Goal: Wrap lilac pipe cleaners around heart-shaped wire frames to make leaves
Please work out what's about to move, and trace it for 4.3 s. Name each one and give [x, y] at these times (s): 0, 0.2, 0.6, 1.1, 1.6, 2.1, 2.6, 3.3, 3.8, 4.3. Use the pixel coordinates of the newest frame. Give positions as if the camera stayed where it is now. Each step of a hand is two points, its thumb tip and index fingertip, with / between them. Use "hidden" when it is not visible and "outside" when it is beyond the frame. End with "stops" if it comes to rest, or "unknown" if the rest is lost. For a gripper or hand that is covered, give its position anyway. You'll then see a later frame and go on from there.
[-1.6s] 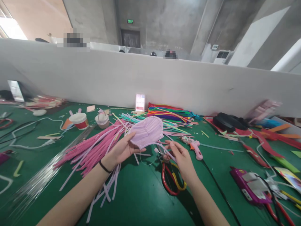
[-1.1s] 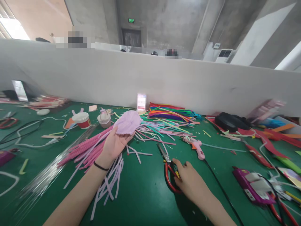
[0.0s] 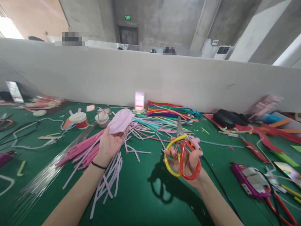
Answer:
lilac heart-shaped leaf on wire frame: [121, 122] [122, 122] [127, 122] [137, 124] [136, 123] [136, 124] [138, 126] [140, 125] [139, 127] [138, 127]
red and yellow scissors: [182, 151] [182, 151] [166, 164] [164, 158] [164, 156] stops
left hand: [110, 125]/[119, 121] [111, 126]/[120, 121] [118, 126]/[125, 121] [129, 132]/[136, 125] [128, 131]/[135, 124] [129, 131]/[136, 125] [134, 134]/[138, 127] [134, 136]/[138, 130] [134, 135]/[138, 130] [133, 135]/[137, 127]
right hand: [197, 150]/[172, 139] [201, 153]/[172, 138] [157, 161]/[156, 150] [157, 157]/[161, 147] stops

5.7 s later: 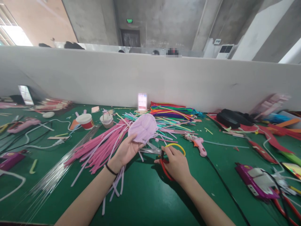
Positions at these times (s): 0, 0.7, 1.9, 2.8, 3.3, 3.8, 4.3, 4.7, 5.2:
lilac heart-shaped leaf on wire frame: [143, 129] [141, 129] [140, 130] [136, 127] [134, 129] [148, 141] [160, 135] stops
red and yellow scissors: [166, 155] [165, 156] [160, 161] [171, 158] [168, 158] [172, 163] stops
short curved lilac pipe cleaner: hidden hidden hidden [159, 133] [160, 177] stops
left hand: [139, 135]/[143, 129] [137, 134]/[141, 129] [138, 136]/[141, 129] [132, 133]/[134, 126] [128, 131]/[127, 125] [138, 136]/[141, 133] [146, 144]/[144, 147] stops
right hand: [159, 158]/[162, 149] [159, 157]/[162, 150] [154, 159]/[161, 157] [165, 150]/[172, 148] [167, 152]/[172, 152] [158, 147]/[157, 154] [169, 143]/[168, 150] stops

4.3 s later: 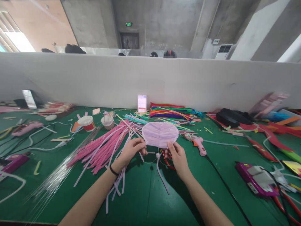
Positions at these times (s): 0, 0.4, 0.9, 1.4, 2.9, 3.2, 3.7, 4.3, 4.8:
lilac heart-shaped leaf on wire frame: [160, 135] [160, 135] [160, 135] [160, 136] [155, 136] [153, 137] [152, 138] [149, 136] [148, 138]
left hand: [146, 144]/[144, 147] [147, 145]/[146, 149] [146, 143]/[146, 147] [146, 145]/[145, 147] [146, 142]/[143, 149] [144, 142]/[144, 151] [143, 139]/[149, 142] [138, 139]/[142, 145] [144, 143]/[151, 141]
right hand: [168, 142]/[168, 149] [168, 143]/[166, 149] [168, 143]/[167, 150] [167, 143]/[166, 150] [168, 143]/[164, 152] [164, 146]/[163, 152] [162, 147]/[163, 153] [160, 150]/[164, 149] [164, 149]/[162, 151]

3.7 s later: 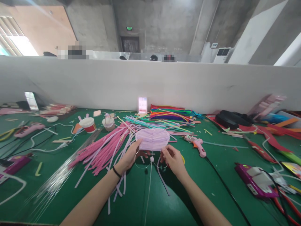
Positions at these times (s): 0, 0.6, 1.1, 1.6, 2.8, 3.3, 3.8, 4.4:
lilac heart-shaped leaf on wire frame: [152, 139] [150, 137] [148, 139] [140, 134] stops
red and yellow scissors: [175, 160] [175, 160] [175, 160] [175, 160] [171, 151] [190, 146] [192, 148] [185, 156]
left hand: [143, 140]/[150, 144] [139, 140]/[143, 146] [145, 144]/[151, 142] [138, 138]/[141, 129] [137, 137]/[141, 132] [138, 136]/[141, 131] [138, 137]/[142, 132] [140, 139]/[141, 131]
right hand: [163, 148]/[163, 154] [160, 151]/[164, 151] [165, 150]/[163, 152] [193, 137]/[188, 140] [172, 151]/[172, 153] [197, 140]/[185, 147] [204, 142]/[187, 149] [192, 159]/[176, 157]

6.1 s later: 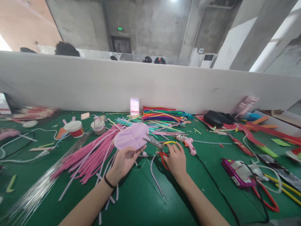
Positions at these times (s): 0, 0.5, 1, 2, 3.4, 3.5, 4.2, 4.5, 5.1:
lilac heart-shaped leaf on wire frame: [132, 137] [133, 137] [132, 138] [133, 139] [141, 142] stops
red and yellow scissors: [166, 151] [164, 152] [162, 151] [169, 156] [175, 158] stops
left hand: [136, 151]/[132, 150] [135, 149]/[133, 144] [133, 148]/[132, 142] [134, 147]/[135, 139] [140, 148]/[142, 140] stops
right hand: [161, 151]/[165, 145] [160, 152]/[165, 149] [157, 152]/[164, 148] [166, 150]/[173, 151] [153, 152]/[153, 156] [153, 153]/[154, 156] [154, 152]/[155, 156] [153, 152]/[153, 156] [153, 150]/[153, 154]

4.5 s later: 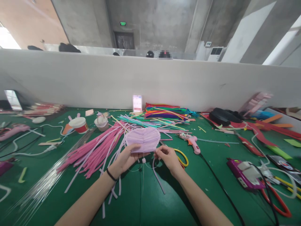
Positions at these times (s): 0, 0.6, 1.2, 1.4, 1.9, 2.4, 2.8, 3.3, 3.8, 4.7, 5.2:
lilac heart-shaped leaf on wire frame: [143, 140] [142, 140] [142, 141] [143, 141] [143, 141] [143, 142] [144, 146] [150, 147] stops
long lilac pipe cleaner: hidden hidden hidden hidden hidden hidden hidden hidden hidden [114, 158] [106, 153]
left hand: [142, 146]/[145, 137] [142, 147]/[144, 138] [142, 147]/[144, 139] [143, 147]/[145, 139] [142, 146]/[145, 140] [142, 145]/[143, 140] [145, 147]/[141, 137] [142, 149]/[144, 143] [142, 149]/[144, 144] [124, 138]/[122, 142] [118, 132]/[115, 130]
right hand: [155, 150]/[156, 154] [155, 148]/[155, 152] [156, 149]/[156, 153] [156, 149]/[156, 154] [156, 150]/[157, 154] [156, 150]/[156, 154] [164, 145]/[162, 148] [170, 143]/[167, 144] [190, 143]/[197, 142] [172, 142]/[169, 140] [169, 144]/[167, 142]

